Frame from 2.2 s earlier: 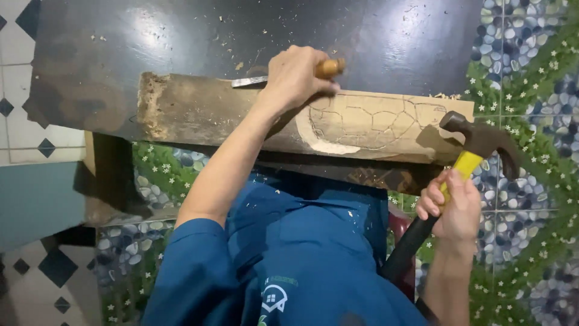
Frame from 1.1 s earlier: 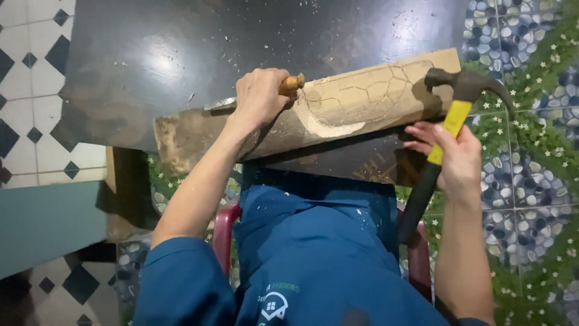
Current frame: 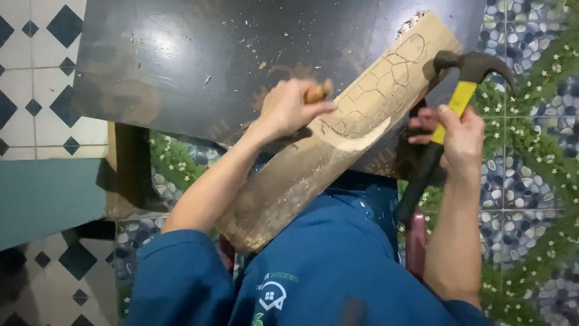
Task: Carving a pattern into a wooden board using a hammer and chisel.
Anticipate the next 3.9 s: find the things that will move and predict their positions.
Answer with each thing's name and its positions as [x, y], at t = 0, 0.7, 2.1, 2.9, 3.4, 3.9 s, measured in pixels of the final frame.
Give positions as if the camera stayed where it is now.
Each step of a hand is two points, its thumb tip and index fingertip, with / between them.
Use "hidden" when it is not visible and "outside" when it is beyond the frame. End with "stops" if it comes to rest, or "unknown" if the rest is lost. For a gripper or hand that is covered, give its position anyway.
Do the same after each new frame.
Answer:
carved wooden board: [337, 138] [342, 125] stops
claw hammer with yellow and black handle: [441, 132] [457, 164] [450, 166] [512, 101] [531, 93] [550, 117]
wooden-handled chisel: [299, 100] [385, 31] [382, 35] [396, 41] [404, 42] [407, 43]
left hand: [337, 110]/[309, 107] [424, 36]/[402, 46] [415, 35]/[417, 40] [426, 45]/[428, 37] [433, 48]/[436, 22] [437, 46]/[431, 43]
right hand: [443, 105]/[440, 104] [454, 142]/[457, 146] [443, 144]/[446, 148] [504, 83]/[496, 95] [528, 67]/[527, 75] [576, 68]/[576, 74]

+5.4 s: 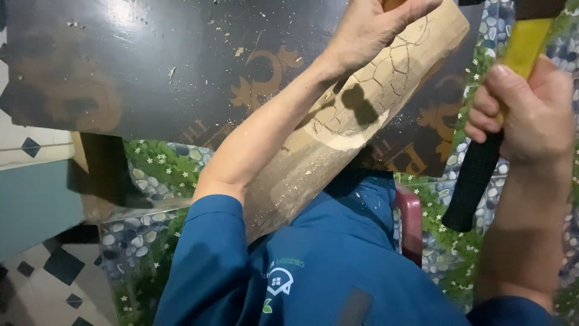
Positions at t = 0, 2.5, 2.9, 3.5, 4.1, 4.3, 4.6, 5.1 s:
claw hammer with yellow and black handle: [507, 95] [514, 63] [508, 61] [516, 76] [461, 152] [460, 154] [448, 157] [441, 159]
wooden-handled chisel: [384, 11] [410, 19] [411, 22] [357, 52] [311, 77] [307, 55] [308, 73] [296, 80]
left hand: [432, 4]/[419, 17] [449, 28]/outside [447, 36]/outside [420, 13]/[408, 6] [339, 94]/[329, 81] [332, 69]/[324, 65] [328, 92]/[324, 86] [323, 91]/[312, 91]
right hand: [493, 65]/[496, 89] [497, 19]/[516, 48] [479, 28]/[499, 59] [504, 32]/[519, 66] [456, 124]/[460, 139] [454, 129]/[457, 142] [442, 138]/[447, 149] [434, 141]/[436, 149]

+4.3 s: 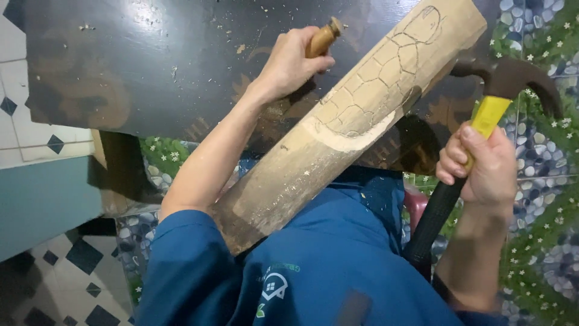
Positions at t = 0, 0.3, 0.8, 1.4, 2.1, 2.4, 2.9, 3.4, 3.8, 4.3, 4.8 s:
claw hammer with yellow and black handle: [469, 154] [456, 157] [449, 159] [447, 160] [444, 160] [444, 160] [441, 160] stops
wooden-handled chisel: [308, 53] [308, 71] [297, 77] [298, 70] [298, 80] [298, 75] [300, 77] [301, 76] [302, 80] [303, 98] [298, 89]
left hand: [334, 66]/[325, 62] [330, 89]/[326, 83] [325, 88]/[314, 88] [319, 84]/[310, 83] [333, 95]/[323, 92] [328, 85]/[321, 81] [328, 90]/[325, 89] [330, 90]/[327, 87] [329, 94]/[326, 92] [329, 115]/[321, 93] [331, 93]/[319, 95]
right hand: [463, 127]/[466, 142] [450, 137]/[455, 148] [441, 140]/[443, 149] [436, 142]/[441, 151] [434, 142]/[438, 150] [434, 142]/[438, 150] [432, 140]/[436, 147] stops

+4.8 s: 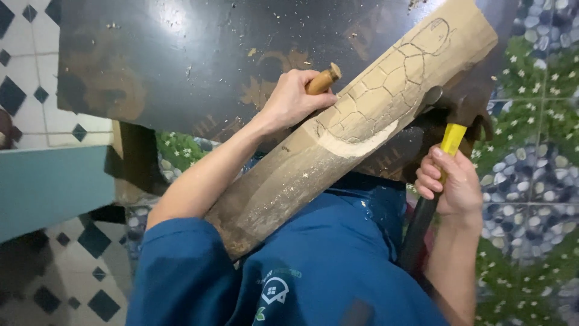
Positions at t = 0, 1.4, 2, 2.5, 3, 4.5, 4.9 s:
claw hammer with yellow and black handle: [440, 172] [467, 182] [464, 179] outside hidden [568, 61] outside
wooden-handled chisel: [303, 92] [395, 32] [393, 31] [413, 39] [418, 32] [401, 21] [412, 19]
left hand: [336, 98]/[323, 100] [457, 38]/[427, 45] [453, 36]/[439, 40] [461, 39]/[433, 50] [457, 36]/[447, 42] [445, 22]/[411, 28] [451, 26]/[419, 33]
right hand: [432, 151]/[437, 159] [467, 159]/[462, 166] [463, 158]/[458, 165] outside unknown

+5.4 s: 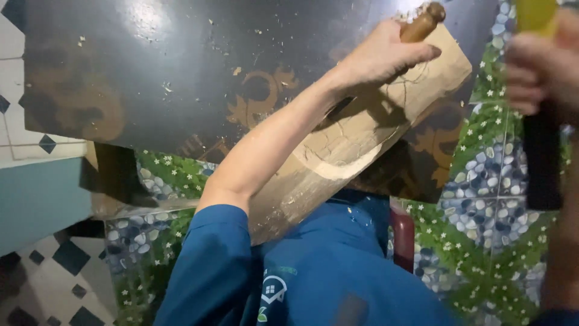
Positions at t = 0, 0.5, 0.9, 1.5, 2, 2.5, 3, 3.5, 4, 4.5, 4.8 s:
carved wooden board: [335, 156] [335, 156] [335, 156] [335, 156] [335, 156] [335, 156] [335, 156] [331, 162] [311, 140] [314, 131] [314, 131]
claw hammer with yellow and black handle: [539, 77] [529, 82] [506, 69] [502, 111] [505, 136] [488, 153] [470, 170] [417, 194] [388, 177] [427, 182] [449, 189]
wooden-handled chisel: [400, 42] [401, 46] [400, 47] [377, 36] [339, 77] [310, 109] [252, 106] [166, 249] [131, 186] [394, 78] [418, 56]
left hand: [438, 57]/[412, 55] [437, 59]/[419, 58] [438, 63]/[419, 62] [425, 30]/[413, 32] [405, 35]/[387, 48] [329, 129]/[327, 122] [281, 119]/[280, 107] [188, 242]/[183, 237] [162, 174]/[151, 169] [428, 94]/[432, 66] [466, 74]/[450, 67]
right hand: [522, 40]/[532, 61] [508, 59]/[514, 73] [482, 44]/[491, 64] [495, 75]/[498, 89] [502, 97]/[502, 110] [484, 125]/[485, 139] [466, 142]/[470, 153] [408, 171]/[408, 177] [380, 151]/[379, 153] [423, 157]/[421, 161] [447, 167]/[445, 175]

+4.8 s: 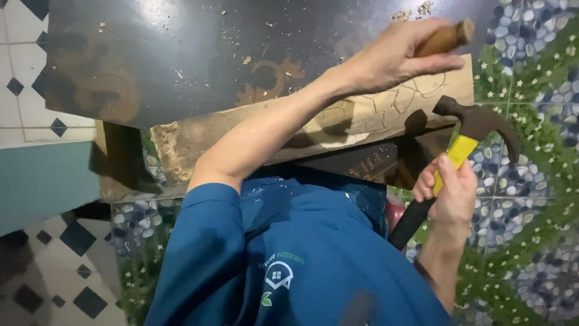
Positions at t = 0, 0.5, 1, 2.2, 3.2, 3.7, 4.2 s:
claw hammer with yellow and black handle: [441, 177] [435, 176] [438, 173] [497, 119] [485, 134] [499, 130] [487, 123]
wooden-handled chisel: [416, 50] [418, 38] [422, 39] [418, 52] [423, 45] [420, 52] [417, 52]
left hand: [458, 67]/[445, 61] [465, 45]/[437, 48] [466, 53]/[438, 51] [443, 67]/[425, 61] [454, 59]/[433, 52] [444, 66]/[428, 62] [440, 69]/[423, 60]
right hand: [441, 157]/[438, 164] [433, 156]/[431, 163] [435, 152]/[434, 159] [496, 85]/[501, 98] [484, 106]/[487, 118] [502, 98]/[501, 112] [487, 90]/[492, 103]

